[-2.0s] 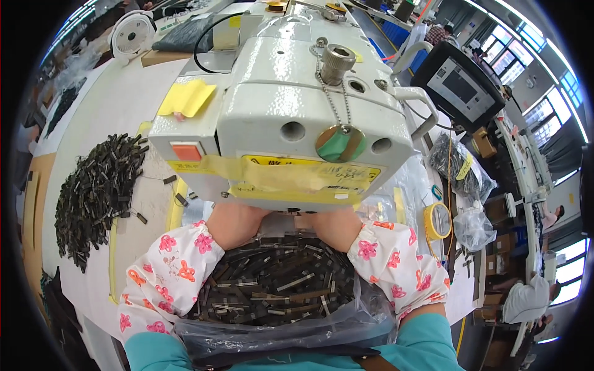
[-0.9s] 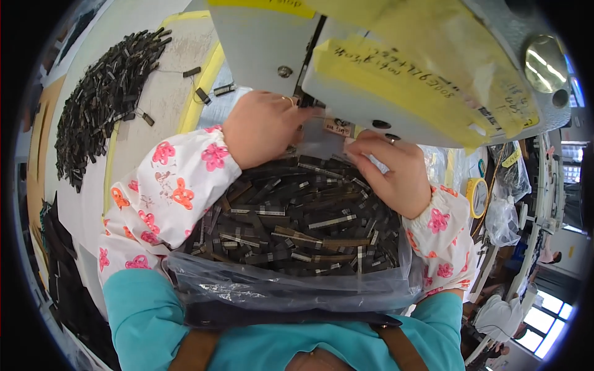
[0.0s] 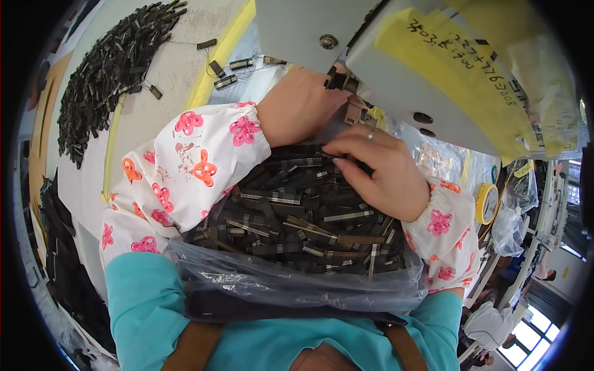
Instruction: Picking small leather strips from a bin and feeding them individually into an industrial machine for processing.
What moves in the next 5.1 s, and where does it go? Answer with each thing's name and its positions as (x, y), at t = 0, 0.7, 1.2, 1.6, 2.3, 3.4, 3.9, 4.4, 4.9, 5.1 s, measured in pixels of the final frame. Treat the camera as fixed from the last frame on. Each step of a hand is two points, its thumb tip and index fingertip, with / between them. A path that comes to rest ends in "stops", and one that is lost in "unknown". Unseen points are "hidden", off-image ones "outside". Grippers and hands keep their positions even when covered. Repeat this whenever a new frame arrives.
dark plaid strip: hidden (365, 138) (365, 128) (365, 126) (374, 125) (366, 127) (362, 124) hidden hidden hidden
left hand: (330, 104)/(345, 95) (332, 106)/(340, 96) (351, 117)/(350, 112) (344, 118)/(344, 115) (323, 111)/(322, 107) (332, 117)/(355, 113) (329, 116)/(351, 114) (321, 114)/(342, 108) (316, 110)/(347, 103) (317, 101)/(346, 94)
right hand: (341, 172)/(338, 156) (371, 158)/(372, 155) (381, 137)/(376, 123) (379, 144)/(380, 122) (392, 137)/(394, 120) (381, 129)/(375, 116) (377, 130)/(372, 118) (378, 133)/(372, 117) (387, 133)/(371, 110) (388, 136)/(382, 117)

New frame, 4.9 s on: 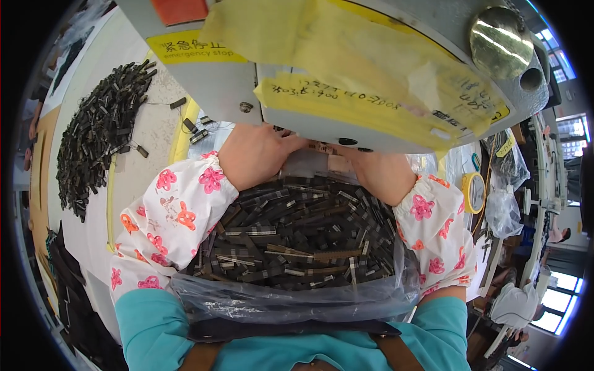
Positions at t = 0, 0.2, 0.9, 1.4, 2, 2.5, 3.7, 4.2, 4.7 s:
dark plaid strip: hidden hidden hidden (324, 188) (340, 152) (333, 147) (339, 148) hidden hidden
left hand: (283, 147)/(309, 134) (283, 138)/(307, 126) (290, 141)/(300, 129) (246, 126)/(247, 112) (294, 136)/(299, 121) (309, 148)/(311, 140) (305, 151)/(323, 144) (300, 152)/(320, 147) (283, 151)/(305, 142)
right hand: (352, 154)/(333, 136) (354, 155)/(345, 139) (354, 154)/(340, 141) (350, 198)/(345, 190) (373, 142)/(367, 143) (357, 148)/(353, 147) (358, 151)/(353, 139) (344, 155)/(334, 146) (345, 154)/(337, 144)

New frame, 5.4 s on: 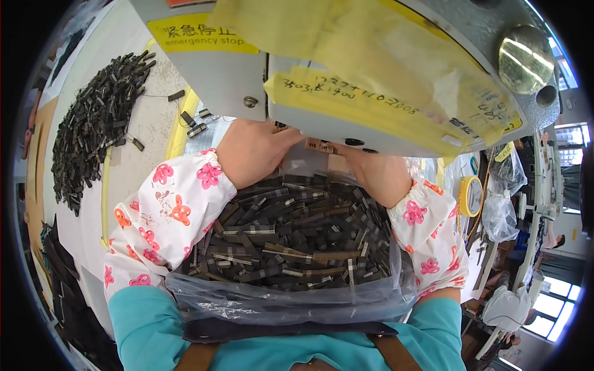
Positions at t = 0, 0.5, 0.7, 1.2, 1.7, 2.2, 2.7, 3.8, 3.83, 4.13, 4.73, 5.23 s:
dark olive plaid strip: hidden hidden hidden hidden hidden (312, 207) (320, 208) (332, 145) (333, 147) (337, 145) (341, 146) hidden
left hand: (286, 143)/(306, 135) (288, 141)/(309, 135) (286, 137)/(305, 131) (290, 139)/(306, 131) (226, 119)/(231, 104) (301, 134)/(299, 124) (302, 130)/(301, 123) (287, 143)/(305, 138) (284, 144)/(307, 139) (271, 143)/(296, 135) (310, 149)/(328, 142) (302, 148)/(321, 145)
right hand: (348, 149)/(339, 139) (350, 152)/(337, 139) (354, 148)/(339, 134) (355, 154)/(340, 139) (322, 203)/(318, 191) (326, 205)/(326, 193) (342, 211)/(339, 198) (354, 151)/(355, 137) (353, 152)/(352, 138) (360, 153)/(358, 139) (354, 148)/(355, 135) (344, 152)/(334, 140)

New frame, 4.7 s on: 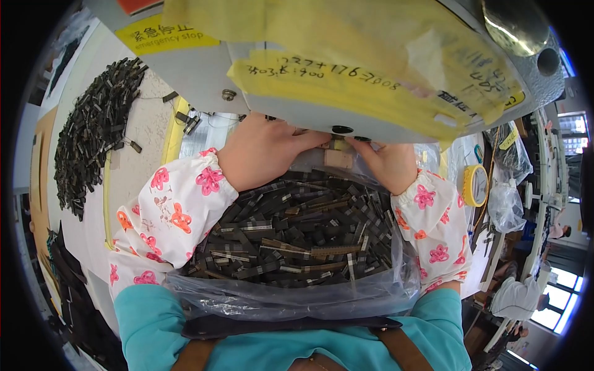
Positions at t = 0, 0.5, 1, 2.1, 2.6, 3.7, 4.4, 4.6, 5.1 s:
dark strip with pale stripe: hidden hidden hidden hidden hidden (378, 204) (370, 194) (344, 147) (333, 138)
left hand: (305, 142)/(323, 134) (297, 142)/(316, 138) (283, 141)/(309, 133) (273, 147)/(301, 127) (274, 141)/(303, 122) (247, 126)/(263, 112) (188, 112)/(190, 97) (277, 128)/(279, 119) (284, 128)/(283, 121)
right hand: (352, 140)/(352, 125) (341, 144)/(330, 132) (342, 142)/(333, 131) (344, 147)/(332, 133) (348, 140)/(331, 126) (374, 153)/(371, 143) (378, 181)/(376, 167) (367, 146)/(365, 136) (356, 147)/(354, 132)

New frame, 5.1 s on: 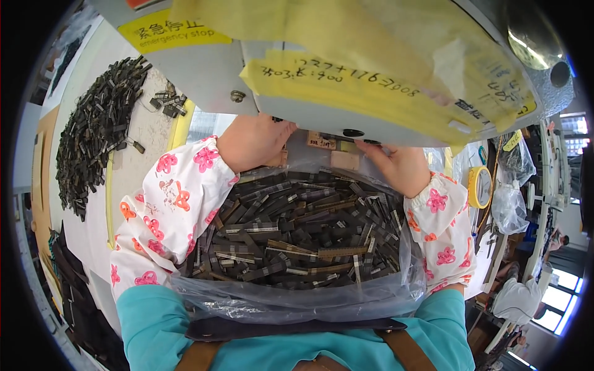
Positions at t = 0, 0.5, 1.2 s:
left hand: (290, 128)/(288, 121) (290, 145)/(310, 130) (304, 146)/(323, 136)
right hand: (361, 148)/(360, 133) (365, 144)/(363, 131) (346, 145)/(339, 136)

